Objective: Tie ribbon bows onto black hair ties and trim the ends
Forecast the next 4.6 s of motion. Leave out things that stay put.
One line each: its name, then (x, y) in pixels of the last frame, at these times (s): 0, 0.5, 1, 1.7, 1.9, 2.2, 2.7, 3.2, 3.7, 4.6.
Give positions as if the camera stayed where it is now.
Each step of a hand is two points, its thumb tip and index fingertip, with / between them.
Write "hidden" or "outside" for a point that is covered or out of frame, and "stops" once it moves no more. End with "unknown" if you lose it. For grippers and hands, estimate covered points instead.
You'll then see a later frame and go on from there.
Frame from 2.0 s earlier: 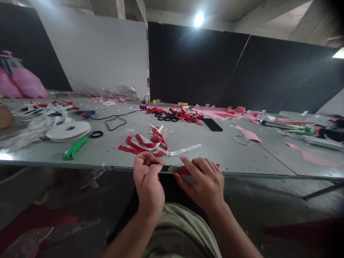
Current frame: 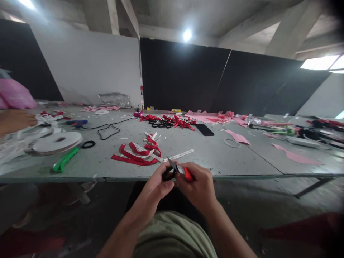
black hair tie: (169, 175) (169, 181) (167, 177) (162, 175) (162, 175) (163, 176) (161, 175) stops
left hand: (172, 176)/(176, 162) (177, 185)/(178, 164) (175, 174)/(179, 173) (168, 171)/(172, 165) (168, 170)/(173, 167) (166, 174)/(173, 169) stops
right hand: (179, 175)/(174, 170) (177, 178)/(174, 171) (178, 174)/(173, 170) (182, 180)/(180, 174) (183, 179)/(181, 174) (183, 180)/(183, 174) (184, 178)/(185, 172) (182, 177)/(184, 172) stops

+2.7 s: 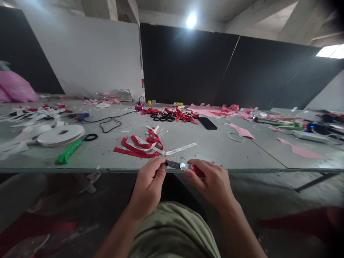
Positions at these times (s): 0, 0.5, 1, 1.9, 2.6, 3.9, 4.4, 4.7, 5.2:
red utility knife: (193, 169) (192, 169) (191, 168) (189, 166) (191, 167) (233, 163) (204, 148) stops
black hair tie: (163, 167) (164, 166) (164, 166) (165, 166) (165, 168) (164, 160) (168, 160) (176, 155) (183, 153)
left hand: (167, 165)/(173, 162) (169, 165)/(176, 161) (168, 165)/(175, 163) (167, 165)/(174, 162) (172, 165)/(176, 161) (167, 154)/(166, 148) (166, 156)/(162, 146) (171, 159)/(164, 148) (167, 168)/(155, 175)
right hand: (186, 170)/(187, 165) (184, 170)/(186, 165) (183, 169)/(186, 165) (183, 167)/(185, 164) (178, 167)/(177, 160) (218, 160)/(218, 151) (178, 160)/(177, 149) (181, 154)/(175, 149) (195, 133)/(200, 134)

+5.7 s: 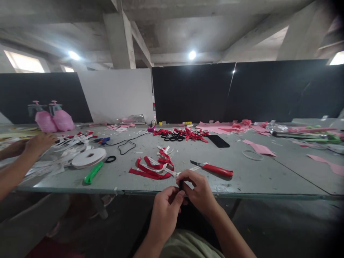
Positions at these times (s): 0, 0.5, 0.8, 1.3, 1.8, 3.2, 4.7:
black hair tie: (181, 187) (193, 191) (175, 200) (177, 200) (168, 197) (173, 158) (170, 161)
left hand: (184, 189)/(184, 199) (180, 218)/(181, 228) (175, 208)/(176, 218) (169, 212)/(172, 220) (157, 209)/(159, 220) (170, 156)/(169, 157) (161, 162)/(158, 158)
right hand: (185, 184)/(179, 181) (200, 167)/(203, 169) (174, 189)/(177, 190) (184, 189)/(184, 188) (177, 190)/(175, 191) (177, 158)/(178, 157) (177, 162)/(179, 161)

